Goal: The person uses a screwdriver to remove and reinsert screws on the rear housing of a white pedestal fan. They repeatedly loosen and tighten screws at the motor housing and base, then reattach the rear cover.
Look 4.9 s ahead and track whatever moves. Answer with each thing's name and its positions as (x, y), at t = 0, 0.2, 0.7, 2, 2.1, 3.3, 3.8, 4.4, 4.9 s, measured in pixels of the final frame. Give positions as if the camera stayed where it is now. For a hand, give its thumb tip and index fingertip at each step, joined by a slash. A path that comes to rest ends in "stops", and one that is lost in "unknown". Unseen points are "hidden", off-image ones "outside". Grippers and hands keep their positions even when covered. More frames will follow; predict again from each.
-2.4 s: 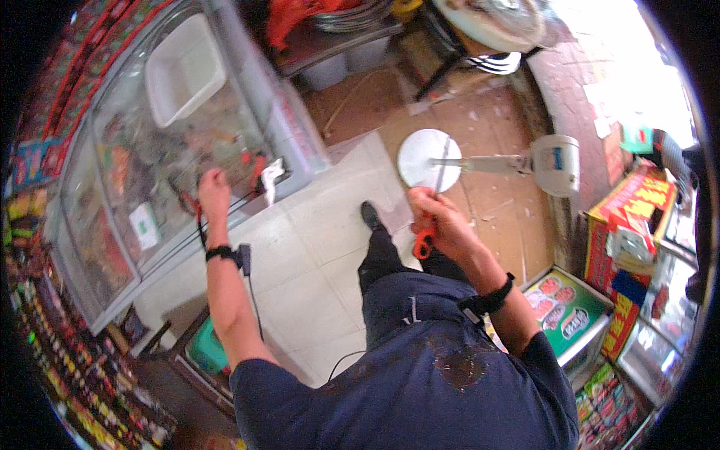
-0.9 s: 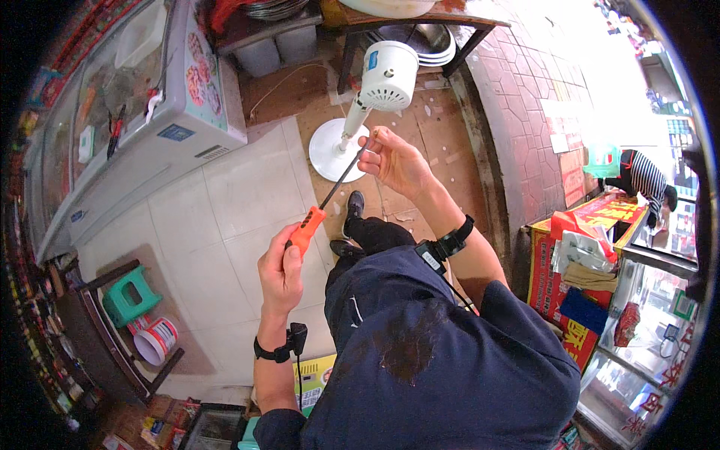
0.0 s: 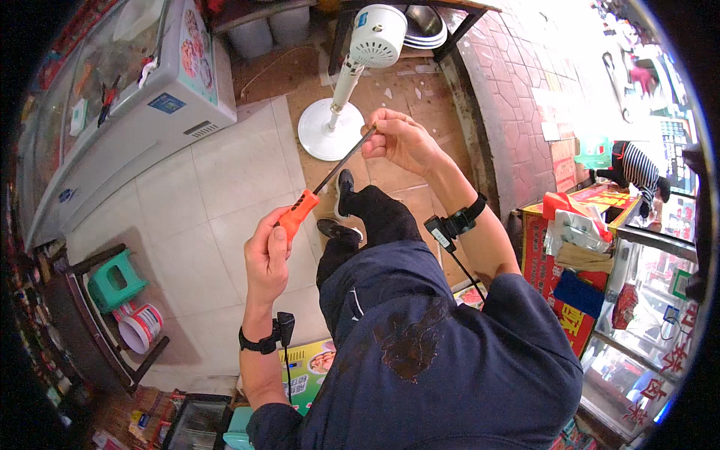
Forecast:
orange-handled screwdriver: (311, 198) (310, 199) (356, 152) (362, 108) (362, 108) (335, 106) (333, 104) (339, 102) (338, 101)
small metal screw: (375, 126) (371, 127) (376, 83) (370, 59) (369, 60) hidden hidden hidden hidden
left hand: (281, 227)/(289, 210) (285, 232)/(287, 213) (351, 182)/(341, 165) (361, 127)/(354, 120) (360, 126)/(352, 121) (342, 120)/(313, 109) (335, 118)/(305, 111) (337, 122)/(319, 116) (342, 121)/(323, 117)
right hand: (379, 119)/(374, 124) (376, 121)/(372, 124) (380, 80)/(370, 86) (413, 13)/(422, 11) (406, 6)/(417, 3) (372, 7)/(384, 0) (373, 8)/(386, 3) stops

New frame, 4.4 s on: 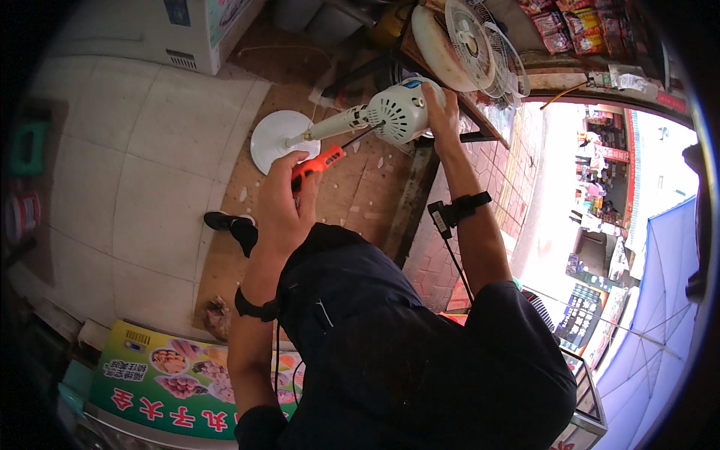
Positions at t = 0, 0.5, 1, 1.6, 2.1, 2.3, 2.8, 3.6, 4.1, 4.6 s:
orange-handled screwdriver: (333, 155) (334, 156) (328, 158) (329, 164) (326, 168) (318, 164) (323, 163) (320, 166) (312, 168) (254, 192)
left hand: (316, 175)/(303, 154) (322, 179)/(308, 161) (319, 181)/(311, 160) (322, 176)/(327, 161) (324, 174)/(327, 161) (322, 174)/(321, 153) (322, 166)/(326, 157) (324, 175)/(322, 159) (313, 177)/(311, 161) (253, 193)/(251, 181)
right hand: (425, 83)/(434, 87) (424, 84)/(435, 87) (420, 85)/(432, 88) (416, 87)/(428, 89) (410, 88)/(421, 90) (406, 89)/(422, 90) (404, 91)/(421, 91) (404, 90)/(421, 89) (404, 91)/(418, 87) (388, 149)/(379, 154)

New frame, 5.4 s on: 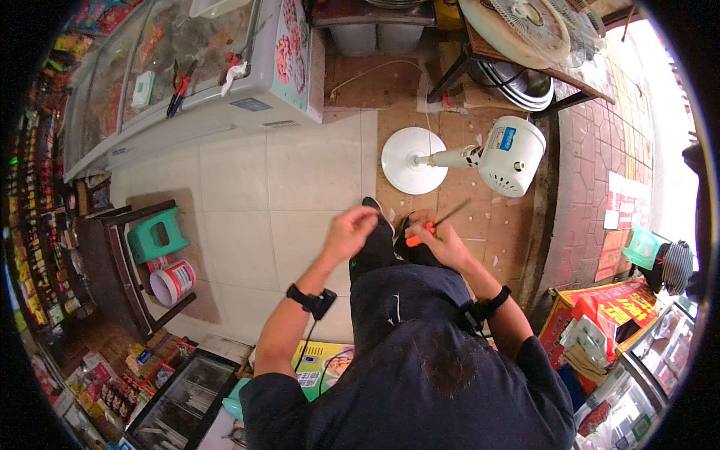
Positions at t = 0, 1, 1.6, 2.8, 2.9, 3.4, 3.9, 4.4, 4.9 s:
orange-handled screwdriver: (430, 228) (409, 243) (385, 217) (391, 186) (393, 185) stops
crumpled white tissue: (234, 75) (338, 126) (390, 146) hidden hidden hidden (401, 148) (397, 151) (405, 172)
left hand: (373, 220)/(375, 213) (324, 126)/(332, 116) (386, 140)/(389, 139) (403, 133)/(407, 130) (404, 134)/(409, 130) (402, 135)/(404, 132) (392, 145)/(394, 146) (389, 155)/(394, 155) (395, 170)/(400, 172)
right hand: (416, 227)/(413, 218) (397, 236)/(396, 243) (382, 208)/(385, 207) (389, 185)/(400, 187) stops

